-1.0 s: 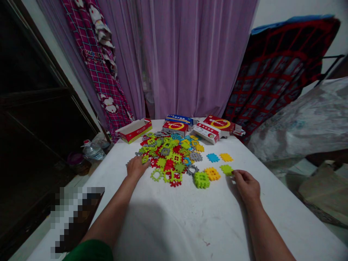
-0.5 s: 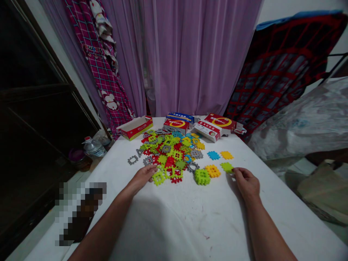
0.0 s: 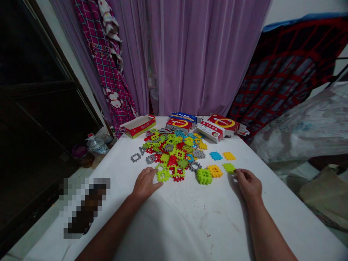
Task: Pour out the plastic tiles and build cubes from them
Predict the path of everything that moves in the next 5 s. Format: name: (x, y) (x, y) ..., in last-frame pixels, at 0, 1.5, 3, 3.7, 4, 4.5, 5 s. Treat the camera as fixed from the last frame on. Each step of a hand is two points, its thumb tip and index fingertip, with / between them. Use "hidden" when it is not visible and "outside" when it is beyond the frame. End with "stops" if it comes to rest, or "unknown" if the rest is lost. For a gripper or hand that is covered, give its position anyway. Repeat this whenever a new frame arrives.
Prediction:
lime green slotted tile: (163, 174) (205, 173) stops
left hand: (161, 183)/(159, 171) (204, 181)/(201, 167) (161, 151)/(161, 150) (178, 142)/(178, 140) (176, 140)/(175, 142) (177, 144)/(175, 143) (173, 143)/(173, 144)

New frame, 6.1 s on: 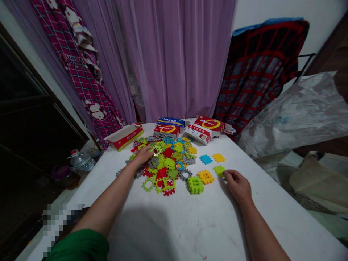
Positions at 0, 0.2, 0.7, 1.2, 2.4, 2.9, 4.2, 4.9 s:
lime green open frame tile: (156, 152) (167, 156) (191, 177) (194, 180) stops
left hand: (155, 152)/(155, 150) (164, 158)/(164, 153) (188, 177)/(185, 176) (189, 175)/(190, 176) (196, 191)/(193, 171) (197, 190)/(194, 172) (153, 167)/(152, 160) (169, 169)/(170, 158)
right hand: (225, 171)/(224, 173) (225, 171)/(224, 173) (225, 171)/(222, 173) (224, 170)/(222, 173) (224, 171)/(222, 173) (217, 176)/(214, 182) (234, 174)/(232, 178) (236, 174)/(232, 178)

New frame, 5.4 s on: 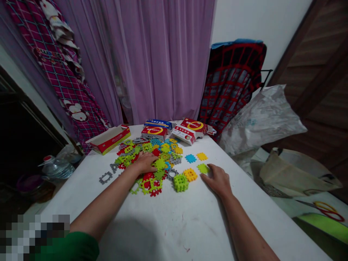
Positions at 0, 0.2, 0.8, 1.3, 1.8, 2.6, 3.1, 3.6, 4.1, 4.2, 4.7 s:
lime green solid tile: (160, 164) (160, 164) (165, 160) (183, 167) (206, 171) stops
left hand: (156, 170)/(159, 160) (157, 170)/(159, 161) (164, 166)/(161, 158) (182, 173)/(179, 164) (163, 172)/(163, 165) (141, 181)/(143, 176) (142, 186)/(144, 179) (133, 182)/(137, 176) (137, 175)/(139, 172) (134, 174)/(136, 172) (156, 186)/(156, 194)
right hand: (203, 173)/(207, 166) (203, 172)/(205, 166) (207, 170)/(207, 166) (186, 175)/(186, 165) (212, 176)/(210, 164) (216, 178)/(209, 165) (201, 166)/(199, 164) (157, 174)/(160, 170) (174, 204)/(174, 206) (175, 202)/(175, 204) (168, 202)/(172, 186)

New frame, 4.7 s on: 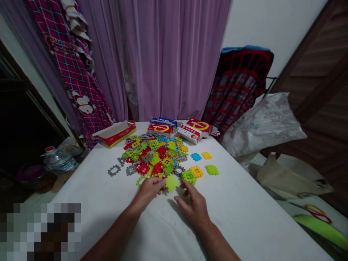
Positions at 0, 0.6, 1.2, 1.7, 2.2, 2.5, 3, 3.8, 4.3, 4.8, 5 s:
lime green solid tile: (172, 183) (215, 170) (213, 169) (210, 168) stops
lime green slotted tile: hidden hidden hidden hidden hidden hidden (172, 169) (190, 173) (189, 174) stops
left hand: (167, 179)/(166, 187) (160, 175)/(161, 178) (154, 176)/(155, 179) (148, 171)/(149, 172) (161, 162)/(162, 159) (168, 166)/(167, 163) (170, 168)/(168, 170) (173, 171)/(172, 172) (158, 175)/(158, 175) (147, 168)/(150, 165) (152, 167)/(154, 164)
right hand: (178, 195)/(181, 180) (215, 174)/(221, 173) (211, 172)/(221, 172) (209, 172)/(216, 171) (217, 169)/(221, 168) (218, 170)/(218, 168) (200, 177)/(199, 172) (193, 181)/(197, 180) (190, 181)/(196, 182) (210, 172)/(205, 181) (209, 173)/(205, 181)

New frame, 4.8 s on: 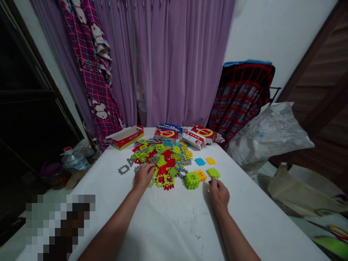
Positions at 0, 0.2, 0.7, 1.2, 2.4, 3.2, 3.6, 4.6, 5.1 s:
lime green solid tile: (161, 161) (162, 161) (174, 167) (190, 175) (214, 172) stops
left hand: (153, 169)/(156, 166) (157, 168)/(160, 166) (171, 166)/(170, 168) (186, 174)/(184, 177) (144, 169)/(143, 169) (146, 170)/(146, 170) (153, 168)/(155, 163) (156, 164)/(156, 163) (157, 161)/(156, 163)
right hand: (212, 175)/(208, 185) (212, 176)/(208, 184) (199, 179)/(200, 175) (190, 184)/(195, 173) (214, 176)/(220, 174) (212, 176)/(221, 175) (219, 176)/(223, 175) (220, 178)/(221, 176) (221, 177)/(220, 174)

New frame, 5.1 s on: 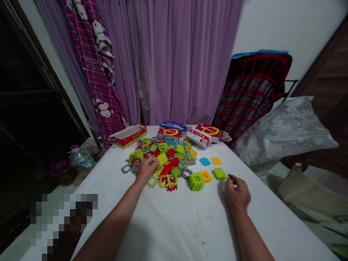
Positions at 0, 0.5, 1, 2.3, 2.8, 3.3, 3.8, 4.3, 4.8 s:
lime green solid tile: (162, 159) (191, 172) (201, 175) (219, 173) stops
lime green slotted tile: hidden hidden hidden hidden hidden hidden (157, 170) (176, 185) (196, 178)
left hand: (159, 160)/(159, 162) (188, 172)/(185, 177) (194, 174)/(192, 177) (148, 172)/(151, 177) (142, 168)/(144, 169) (149, 167)/(149, 163) (156, 167)/(157, 171) (173, 179)/(170, 187) (168, 175)/(169, 178)
right hand: (228, 179)/(227, 175) (197, 184)/(198, 179) (204, 181)/(208, 179) (220, 178)/(226, 179) (223, 178)/(228, 179) (226, 180)/(226, 180) (219, 179)/(218, 178) (182, 195)/(185, 185) (197, 184)/(202, 184)

